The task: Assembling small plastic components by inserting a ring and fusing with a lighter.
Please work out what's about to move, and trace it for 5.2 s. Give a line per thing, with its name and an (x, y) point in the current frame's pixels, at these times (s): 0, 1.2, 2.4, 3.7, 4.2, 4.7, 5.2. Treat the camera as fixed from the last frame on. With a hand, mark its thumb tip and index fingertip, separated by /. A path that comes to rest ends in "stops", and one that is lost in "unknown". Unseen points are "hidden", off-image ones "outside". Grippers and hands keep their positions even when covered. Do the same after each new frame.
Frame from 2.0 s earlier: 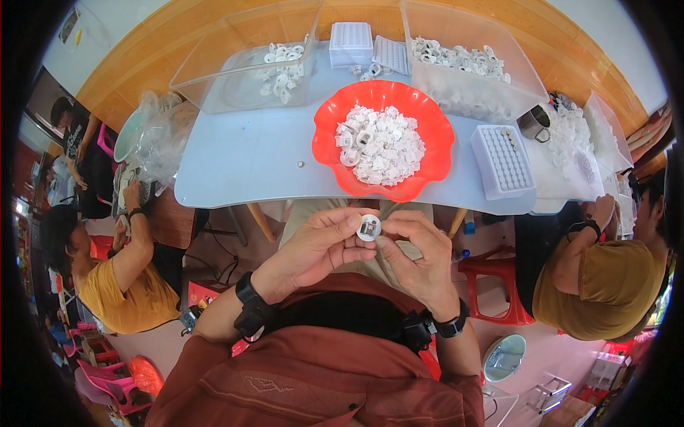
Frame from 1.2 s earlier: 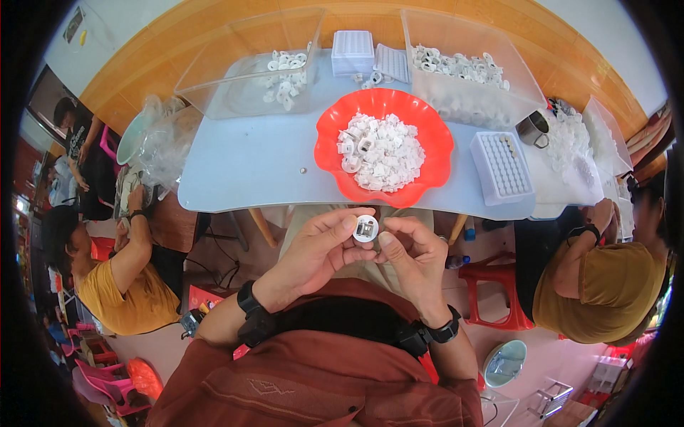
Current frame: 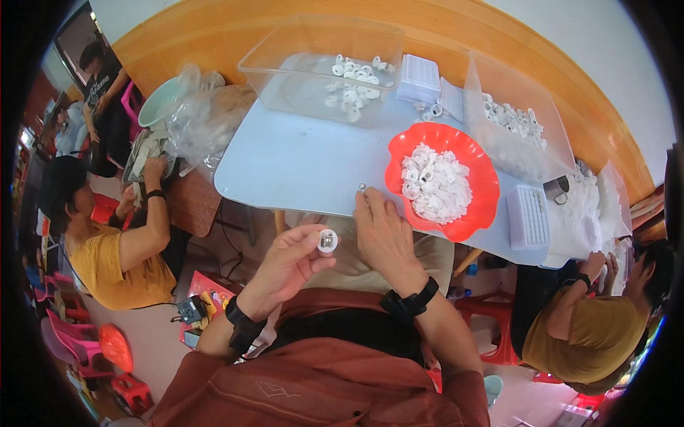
round white plastic housing: (327, 241) (326, 235) (351, 244) (375, 252) (381, 255) (387, 255) (391, 259)
small metal ring: (362, 187) hidden (354, 236) (381, 247) (388, 250) (395, 251) hidden
left hand: (312, 234)/(326, 229) (311, 229)/(326, 224) (341, 236)/(354, 232) (369, 242)/(380, 240) (376, 244)/(387, 242) (382, 245)/(391, 243) (388, 249)/(395, 247)
right hand: (361, 222)/(363, 197) (360, 224)/(362, 208) (363, 247)/(362, 234) (388, 260)/(390, 249) (396, 263)/(397, 250) (402, 260)/(400, 251) (403, 266)/(403, 258)

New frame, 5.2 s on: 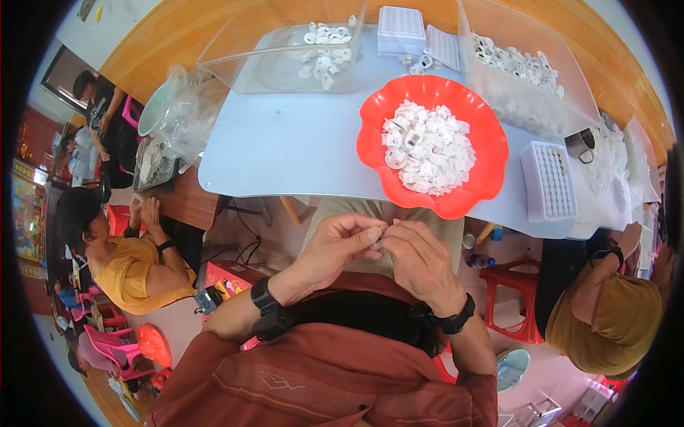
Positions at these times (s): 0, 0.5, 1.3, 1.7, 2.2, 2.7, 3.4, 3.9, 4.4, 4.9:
round white plastic housing: (377, 240) (381, 246) (381, 253) (383, 254) (384, 256) stops
left hand: (373, 229)/(384, 225) (378, 238)/(388, 233) (376, 241)/(387, 239) (377, 241)/(388, 241) (379, 243)/(390, 242) (381, 244)/(391, 244) (380, 244)/(388, 244) (381, 245)/(389, 247) (381, 244)/(391, 245) (381, 250)/(391, 252)
right hand: (393, 247)/(389, 240) (392, 247)/(398, 238) (390, 250)/(396, 244) (390, 251)/(395, 247) (391, 253)/(394, 248) (392, 255)/(393, 251) (398, 256)/(389, 250) (395, 257)/(395, 252) stops

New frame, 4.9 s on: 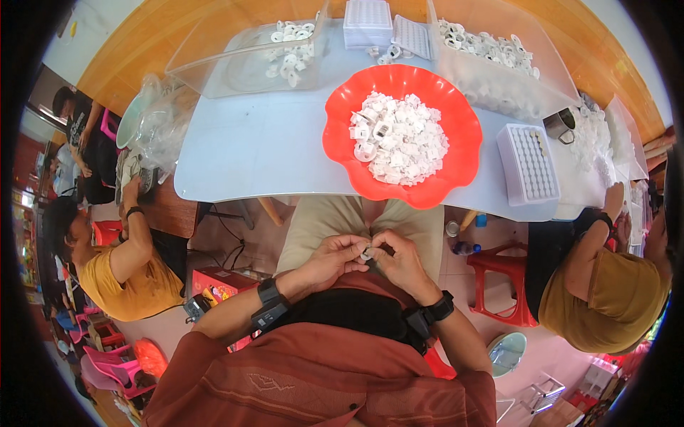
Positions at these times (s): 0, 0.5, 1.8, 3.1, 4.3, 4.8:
round white plastic housing: (366, 254) (370, 253) (377, 254) (369, 256) (352, 241) (350, 241)
left hand: (360, 244)/(370, 246) (362, 244)/(373, 242) (372, 244)/(382, 241) (360, 248)/(373, 244) (340, 237)/(353, 231) (338, 237)/(350, 229)
right hand: (371, 250)/(375, 246) (374, 252)/(377, 245) (384, 253)/(385, 248) (406, 256)/(406, 249) (410, 153)/(408, 148) (417, 145)/(413, 134)

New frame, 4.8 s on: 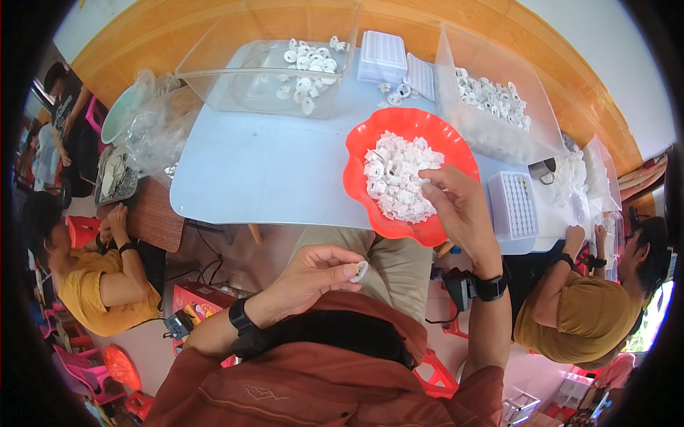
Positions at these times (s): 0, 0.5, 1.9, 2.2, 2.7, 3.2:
round white plastic housing: (359, 272) (361, 274) (372, 268) (373, 272) (377, 275) (381, 282)
small white plastic insert: (424, 183) (434, 183) (384, 268) (380, 273) (382, 277) hidden
left hand: (349, 269)/(360, 261) (351, 272)/(361, 265) (354, 261)/(372, 253) (357, 263)/(374, 256) (362, 266)/(378, 260) (369, 273)/(383, 268)
right hand: (427, 188)/(424, 178) (426, 189)/(425, 182) (388, 273)/(390, 265) (381, 278)/(385, 269) (386, 282)/(388, 274) (387, 283)/(392, 277)

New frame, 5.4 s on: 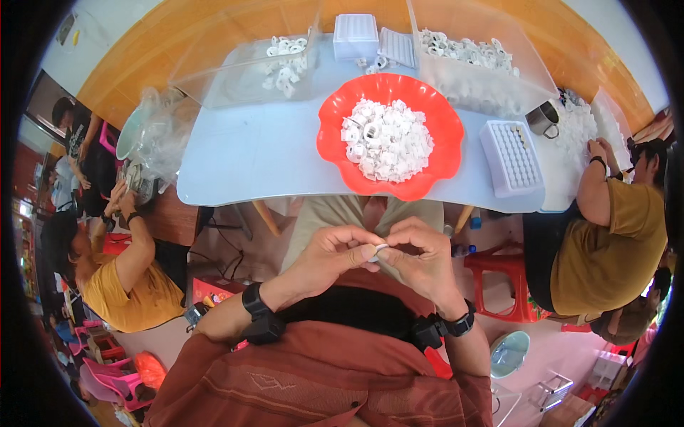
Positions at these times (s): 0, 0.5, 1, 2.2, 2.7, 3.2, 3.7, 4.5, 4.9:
round white plastic housing: (377, 253) (375, 256) (325, 209) hidden hidden hidden hidden hidden hidden
left hand: (370, 249)/(382, 244) (368, 262)/(383, 250) (318, 214)/(328, 199) (300, 131)/(298, 117) (310, 140)/(310, 129) (312, 140)/(312, 131) (312, 144)/(312, 135) (314, 143)/(315, 137) (315, 145)/(316, 139)
right hand: (380, 252)/(386, 245) (378, 258)/(382, 251) (416, 270)/(414, 258) (443, 278)/(443, 273) (441, 278)/(440, 270) (423, 283)/(426, 268) unknown

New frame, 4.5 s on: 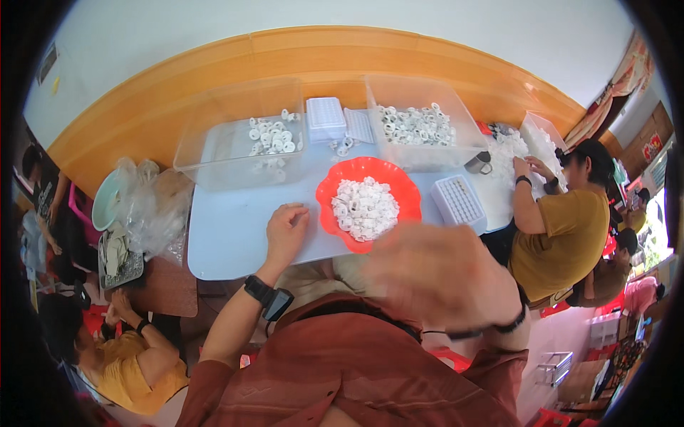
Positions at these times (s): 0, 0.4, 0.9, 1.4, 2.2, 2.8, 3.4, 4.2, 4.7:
round white plastic housing: hidden hidden hidden hidden (364, 223) (370, 226) (370, 227) (375, 229) (376, 229)
left hand: (305, 216)/(304, 211) (307, 218)/(306, 212) (308, 218)/(306, 211) (304, 216)/(304, 211) (353, 226)/(355, 209) (365, 226)/(368, 215) (364, 220)/(367, 214) (364, 224)/(374, 221) (365, 222)/(377, 221)
right hand: (384, 291)/(372, 271) (358, 218)/(346, 197) (357, 226)/(350, 213) (369, 227)/(367, 212) (370, 236)/(368, 218) (373, 235)/(370, 216) (377, 232)/(377, 222) (384, 231)/(380, 221) (387, 232)/(382, 221)

